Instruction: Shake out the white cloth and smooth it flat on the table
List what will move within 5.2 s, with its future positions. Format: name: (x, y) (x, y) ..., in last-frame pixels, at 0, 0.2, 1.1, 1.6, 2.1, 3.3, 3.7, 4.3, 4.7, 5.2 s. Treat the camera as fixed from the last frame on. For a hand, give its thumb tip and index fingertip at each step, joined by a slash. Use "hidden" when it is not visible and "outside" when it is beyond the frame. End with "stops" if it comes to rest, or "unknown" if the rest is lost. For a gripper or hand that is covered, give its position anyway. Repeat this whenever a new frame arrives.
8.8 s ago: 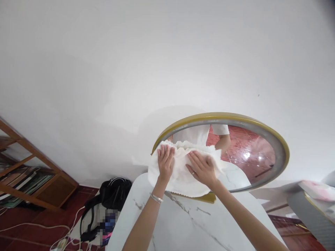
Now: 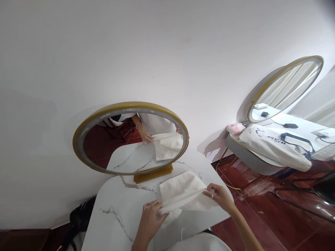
white cloth: (182, 195) (182, 196) (182, 199) (179, 191) (178, 195) (196, 195) (196, 181) (202, 198) (198, 202) (198, 194)
left hand: (167, 212)/(164, 214) (160, 208)/(157, 213) (148, 205)/(146, 209) (138, 198)/(138, 197) (128, 194)/(125, 194) (152, 181)/(152, 182) (156, 206)/(155, 205) (171, 177)/(173, 174) (181, 186)/(178, 176) (181, 174)/(173, 167)
right hand: (203, 192)/(209, 196) (204, 200)/(208, 199) (208, 206)/(211, 207) (216, 190)/(216, 192) (222, 169)/(227, 171) (229, 161)/(229, 156) (251, 188)/(247, 182) (214, 158)/(214, 156) (199, 179)/(197, 171) (189, 171)/(187, 162)

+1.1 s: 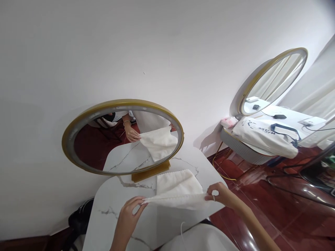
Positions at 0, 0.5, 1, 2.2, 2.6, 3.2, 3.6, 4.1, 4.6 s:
white cloth: (180, 193) (176, 186) (174, 190) (192, 189) (192, 175) (200, 191) (196, 195) (196, 188) (190, 176)
left hand: (146, 202)/(145, 206) (135, 196)/(135, 196) (125, 194)/(122, 193) (149, 179)/(148, 180) (153, 203)/(153, 202) (168, 173)/(170, 171) (179, 181)/(176, 172) (179, 170)/(170, 164) (176, 161)/(173, 161)
right hand: (205, 198)/(208, 199) (211, 182)/(212, 184) (216, 161)/(221, 163) (223, 154)/(222, 149) (243, 177)/(240, 172) (209, 152)/(210, 150) (196, 173)/(194, 166) (186, 166)/(184, 158) (181, 155)/(182, 149)

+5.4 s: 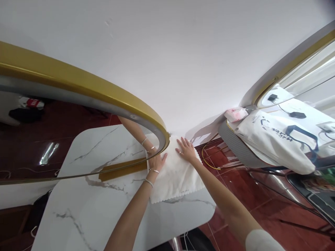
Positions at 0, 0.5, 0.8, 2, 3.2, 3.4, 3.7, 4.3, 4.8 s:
white cloth: (175, 173) (181, 193) (179, 174) (178, 194) (149, 204) (134, 209) (119, 214) (130, 213) (93, 228)
left hand: (166, 153)/(159, 147) (177, 210)/(174, 194) (175, 184)/(171, 171) (162, 171)/(153, 161) (148, 181)/(145, 168) (134, 185)/(132, 172) (121, 189)/(119, 176) (129, 225)/(122, 209) (88, 239)/(83, 223)
right hand: (177, 149)/(177, 140) (193, 191)/(193, 178) (188, 169)/(187, 158) (187, 203)/(187, 188) (159, 217)/(157, 200) (142, 223)/(141, 205) (127, 228)/(127, 210) (141, 181)/(140, 171) (106, 193)/(104, 181)

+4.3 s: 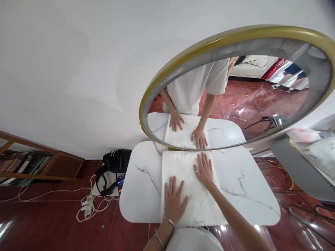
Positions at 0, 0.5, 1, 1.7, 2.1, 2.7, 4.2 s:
white cloth: (189, 187) (161, 186) (155, 174) (154, 177) (149, 170) (150, 184) (189, 188)
left hand: (187, 196)/(184, 181) (154, 194)/(153, 180) (153, 149)/(151, 142) (152, 159)/(147, 151) (145, 149)/(141, 143) (136, 204)/(129, 195) (191, 217)/(188, 197)
right hand: (196, 165)/(200, 155) (167, 164)/(170, 154) (160, 151)/(163, 143) (155, 159)/(155, 150) (150, 148)/(152, 141) (146, 212)/(142, 190) (190, 204)/(185, 193)

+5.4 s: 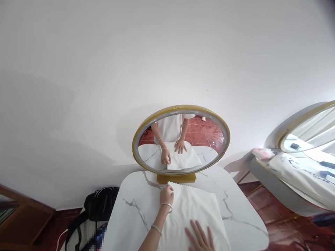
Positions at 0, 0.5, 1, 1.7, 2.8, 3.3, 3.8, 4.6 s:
white cloth: (195, 215) (186, 215) (168, 150) (185, 133) (179, 133) (165, 165) (166, 145) (160, 162)
left hand: (170, 194)/(173, 191) (183, 202)/(192, 197) (152, 124)/(165, 115) (174, 112)/(173, 104) (163, 117)/(163, 109) (138, 157)/(127, 152) (148, 126)/(148, 116) (130, 141)/(129, 140)
right hand: (189, 244)/(185, 228) (174, 237)/(176, 217) (182, 158)/(187, 147) (188, 119)/(199, 111) (180, 125)/(183, 115) unknown

